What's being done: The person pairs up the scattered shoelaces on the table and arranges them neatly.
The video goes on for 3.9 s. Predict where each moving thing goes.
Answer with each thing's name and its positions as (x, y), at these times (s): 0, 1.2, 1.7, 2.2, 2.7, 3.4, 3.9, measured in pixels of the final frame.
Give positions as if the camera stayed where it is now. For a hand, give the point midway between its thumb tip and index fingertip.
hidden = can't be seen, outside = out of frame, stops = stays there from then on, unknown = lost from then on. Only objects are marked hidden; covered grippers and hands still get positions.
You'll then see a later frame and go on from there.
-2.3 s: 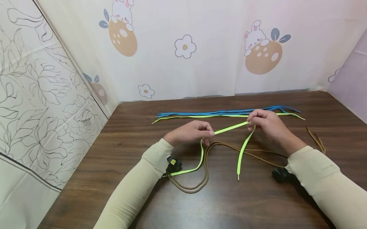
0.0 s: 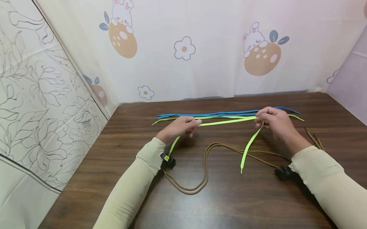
neon green flat shoelace: (226, 122) (226, 119) (227, 118) (228, 118) (227, 118) (227, 115) (227, 114)
left hand: (200, 126) (194, 123) (193, 124) (192, 123) (190, 122) (184, 119) (180, 114)
right hand: (263, 115) (266, 114) (270, 113) (273, 112) (278, 111) (288, 106) (294, 106)

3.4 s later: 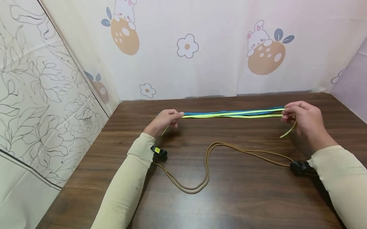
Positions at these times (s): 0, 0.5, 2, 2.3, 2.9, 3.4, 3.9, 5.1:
left hand: (186, 118) (182, 113) (173, 111) stops

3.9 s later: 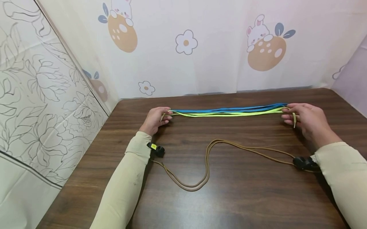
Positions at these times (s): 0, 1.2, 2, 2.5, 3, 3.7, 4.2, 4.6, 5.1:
left hand: (174, 109) (172, 110) (172, 110) (170, 109) (167, 108) (161, 107) (162, 105) (168, 104) (174, 104)
right hand: (294, 106) (297, 107) (303, 107) (305, 107) (306, 106) (304, 105) (298, 105) (286, 107) (273, 118)

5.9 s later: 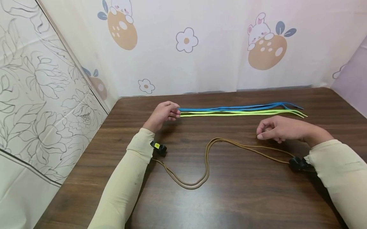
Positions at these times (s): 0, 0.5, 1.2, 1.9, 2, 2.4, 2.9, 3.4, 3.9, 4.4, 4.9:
left hand: (184, 107) (193, 113) (203, 121) (210, 123) (211, 124) (211, 124) (212, 123) (213, 124) (218, 130) (216, 135) (224, 140)
right hand: (265, 138) (265, 140) (265, 145) (267, 147) (268, 147) (267, 143) (260, 142) (258, 140) (258, 138) (260, 137) (261, 136)

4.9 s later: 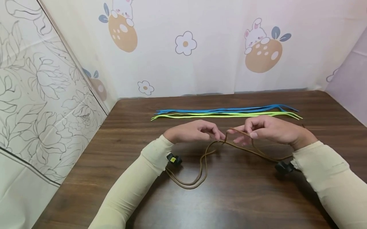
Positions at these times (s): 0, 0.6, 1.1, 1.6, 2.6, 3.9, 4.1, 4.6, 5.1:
brown round shoelace: (223, 142) (221, 132) (221, 122) (221, 120) (220, 119) (220, 124) (221, 123) (221, 121) (221, 119)
left hand: (221, 140) (225, 141) (222, 133) (218, 121) (213, 122) (208, 123) (207, 122) (202, 119) (201, 117)
right hand: (257, 137) (256, 137) (255, 132) (255, 132) (248, 129) (251, 128) (252, 127) (256, 128) (261, 126)

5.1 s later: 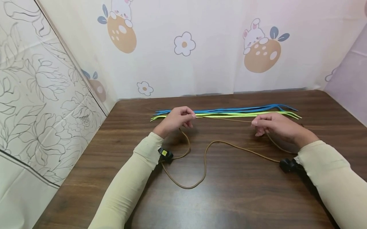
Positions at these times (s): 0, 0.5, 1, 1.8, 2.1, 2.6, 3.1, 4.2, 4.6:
brown round shoelace: (221, 119) (221, 116) (222, 114) (224, 109) (224, 108) (225, 106) (225, 107) stops
left hand: (201, 117) (198, 115) (196, 114) (191, 110) (186, 108) (181, 106) (179, 106) (172, 104) (170, 104)
right hand: (261, 126) (265, 124) (267, 119) (276, 107) (277, 107) (283, 105) (287, 104) (301, 101) (303, 100)

